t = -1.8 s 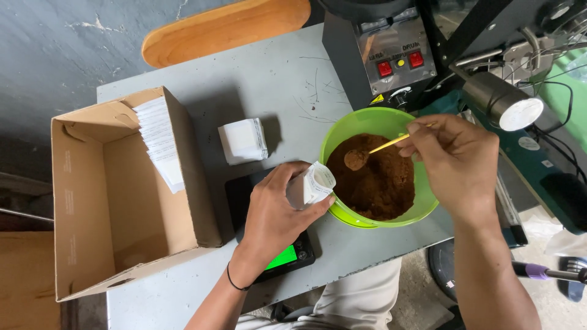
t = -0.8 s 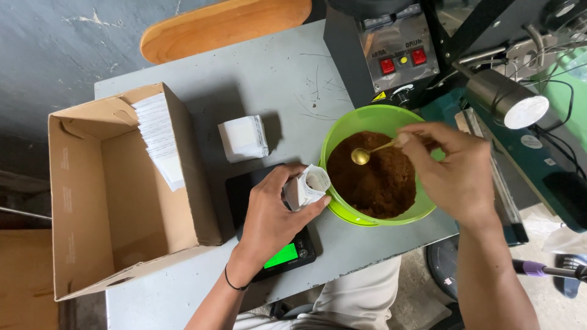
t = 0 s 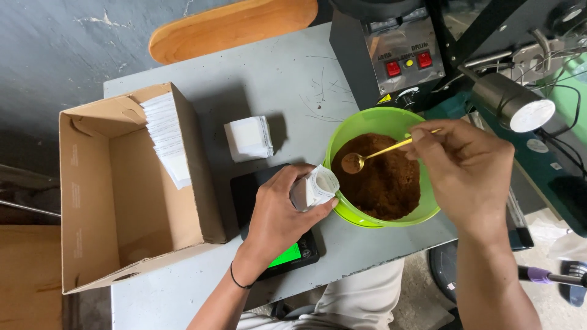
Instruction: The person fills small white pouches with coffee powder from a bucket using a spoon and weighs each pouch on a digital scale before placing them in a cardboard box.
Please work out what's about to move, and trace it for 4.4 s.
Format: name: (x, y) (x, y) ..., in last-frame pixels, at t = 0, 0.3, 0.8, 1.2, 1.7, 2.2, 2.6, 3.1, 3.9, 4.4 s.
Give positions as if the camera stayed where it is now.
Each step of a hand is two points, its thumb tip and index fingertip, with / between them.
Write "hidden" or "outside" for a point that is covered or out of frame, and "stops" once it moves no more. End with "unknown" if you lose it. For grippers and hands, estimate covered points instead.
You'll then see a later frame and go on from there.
small gold spoon: (378, 153) (330, 188) (373, 165) (372, 170) (372, 170) (371, 170) (371, 170) (372, 170) (376, 164) (366, 152)
white filter pouch: (316, 188) (308, 188) (272, 199) (272, 197) (265, 202) (263, 202) (263, 202) (277, 198) (281, 190) (306, 188)
left hand: (335, 202)/(315, 172) (326, 202)/(306, 172) (285, 207)/(275, 185) (286, 213)/(268, 176) (270, 206)/(255, 183) (246, 215)/(240, 185) (275, 223)/(254, 179) (271, 223)/(264, 177) (276, 207)/(274, 183) (313, 208)/(301, 186)
right hand: (419, 131)/(412, 127) (353, 194)/(345, 185) (394, 156)/(388, 150) (382, 169)/(373, 165) (382, 167)/(377, 161) (381, 167)/(375, 162) (381, 168)/(376, 162) (383, 167)/(375, 160) (402, 156)/(396, 148) (402, 142)/(400, 133)

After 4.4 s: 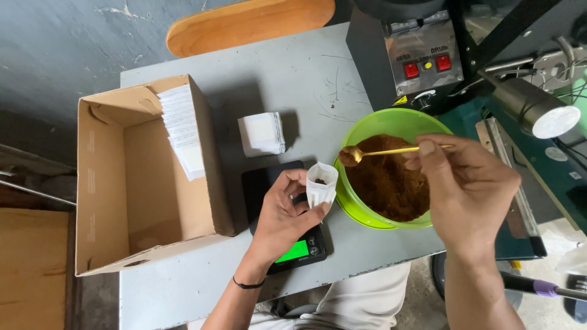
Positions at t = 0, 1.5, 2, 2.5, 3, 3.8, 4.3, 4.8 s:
small gold spoon: (385, 152) (380, 169) (379, 169) (380, 175) (382, 189) (387, 212) stops
white filter pouch: (321, 185) (279, 196) (279, 198) (290, 195) (287, 197) (273, 192) (276, 195) (263, 196)
left hand: (327, 205)/(316, 183) (269, 201)/(265, 178) (286, 212)/(264, 177) (289, 215)/(276, 171) (286, 213)/(278, 171) (300, 208)/(277, 188) (271, 201)/(274, 203) (283, 226)/(260, 212)
right hand: (424, 143)/(422, 134) (406, 158)/(400, 153) (403, 159)/(399, 153) (398, 166)/(393, 161) (386, 197)/(385, 210) (288, 209)/(281, 186) (285, 196)/(289, 212) (278, 192)/(283, 212)

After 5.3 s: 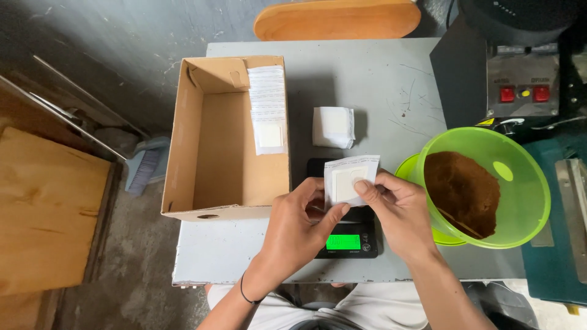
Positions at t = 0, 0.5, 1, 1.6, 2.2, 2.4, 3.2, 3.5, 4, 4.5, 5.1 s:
white filter pouch: (350, 181) (253, 141) (254, 146) (264, 141) (267, 138) (267, 138) (276, 143) stops
white filter pouch: (333, 126) (333, 126) (333, 126) (333, 126) (333, 126) (333, 126) (333, 126) (333, 126) (343, 126) (343, 126) (357, 125)
left hand: (346, 208)/(333, 193) (249, 151)/(243, 143) (250, 150)/(246, 152) (270, 163)/(249, 148) (271, 159)/(249, 140) (271, 156)/(249, 138) (258, 155)/(239, 131) (292, 105)/(284, 111) (332, 143)/(329, 125) (333, 138)/(330, 125) (341, 119)/(343, 119)
right hand: (358, 182)/(359, 198) (270, 141)/(270, 135) (274, 146)/(276, 143) (272, 157)/(295, 134) (279, 164)/(291, 151) (279, 163)/(291, 152) (296, 150)/(306, 154) (347, 139)/(355, 146) (375, 127)/(370, 124) (371, 132)/(367, 128) (360, 123)/(364, 130)

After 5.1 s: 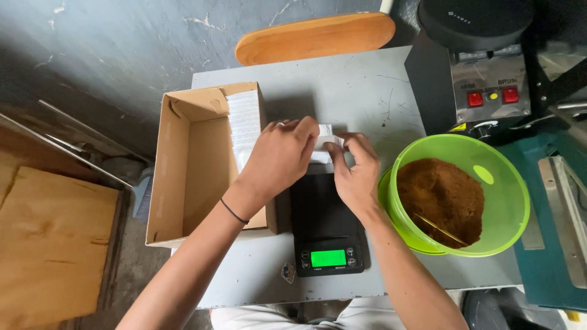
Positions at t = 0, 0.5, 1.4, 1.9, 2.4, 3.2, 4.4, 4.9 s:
white filter pouch: (327, 143) (333, 169) (328, 196) (332, 197) (329, 197) (327, 197) (345, 218) (351, 223)
left hand: (308, 139)/(311, 139) (302, 162)/(300, 154) (330, 201)/(335, 203) (337, 200)/(337, 200) (331, 201)/(330, 206) (327, 210)/(325, 215) (340, 233)/(347, 187) (364, 234)/(356, 203)
right hand: (328, 141)/(332, 148) (354, 162)/(353, 178) (343, 200)/(335, 192) (347, 203)/(339, 195) (332, 214)/(336, 194) (343, 204)/(341, 210) (356, 229)/(349, 224) (358, 230)/(365, 242)

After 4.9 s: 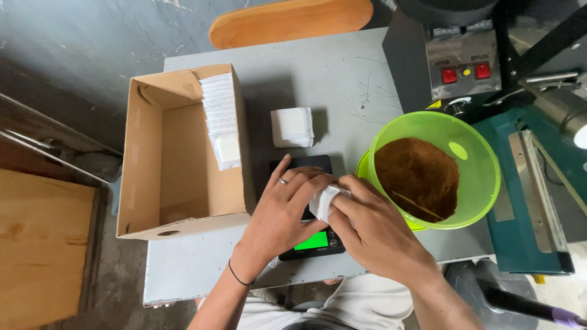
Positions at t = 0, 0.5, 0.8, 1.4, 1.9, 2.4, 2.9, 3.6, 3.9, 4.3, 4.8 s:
small gold spoon: (418, 206) (418, 206) (418, 206) (414, 204) (412, 169) (403, 174) (406, 179) (410, 185) (428, 165) (429, 157) (383, 184)
white filter pouch: (327, 202) (339, 195) (344, 197) (353, 203) (354, 195) (360, 192) (361, 190) (363, 190) (366, 185) stops
left hand: (339, 211)/(331, 180) (348, 213)/(338, 180) (348, 209)/(344, 181) (357, 217)/(354, 186) (361, 209)/(354, 179) (369, 209)/(362, 181) (372, 209)/(360, 173) (374, 213)/(364, 172) (376, 205)/(367, 163) (380, 199)/(369, 162) (379, 199)/(370, 166)
right hand: (333, 208)/(341, 219) (338, 215)/(344, 213) (437, 183)/(427, 181) (446, 215)/(471, 205) (428, 159)/(424, 166) (407, 162)/(409, 171) (405, 162)/(395, 164) (428, 168)/(420, 178) (455, 147)/(446, 152) (475, 131)/(462, 137) (424, 192)/(410, 186)

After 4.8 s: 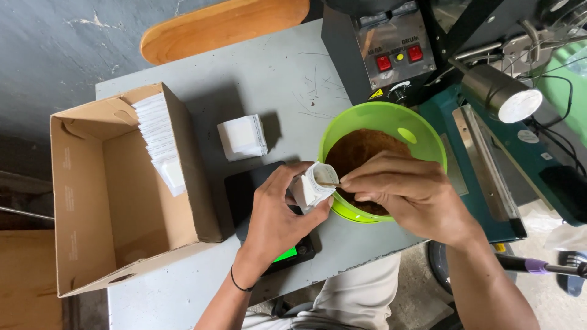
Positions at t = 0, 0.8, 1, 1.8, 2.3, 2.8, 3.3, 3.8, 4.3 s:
small gold spoon: (332, 185) (368, 161) (375, 150) (370, 147) (355, 161) (355, 166) (379, 139) (332, 173) (372, 144)
white filter pouch: (315, 185) (311, 188) (311, 185) (315, 184) (311, 182) (308, 185) (314, 184) (313, 184) (271, 184)
left hand: (329, 202)/(316, 169) (323, 207)/(307, 169) (327, 203)/(308, 163) (328, 201)/(311, 166) (326, 198)/(309, 167) (321, 202)/(305, 167) (327, 200)/(312, 169) (327, 199)/(310, 168) (292, 197)/(271, 173)
right hand: (365, 190)/(350, 187) (382, 143)/(376, 154) (394, 132)/(386, 139) (406, 120)/(397, 124) (391, 161)/(383, 152) (364, 154)/(356, 156) (411, 116)/(401, 118) (355, 172)/(347, 165) (411, 135)/(406, 131)

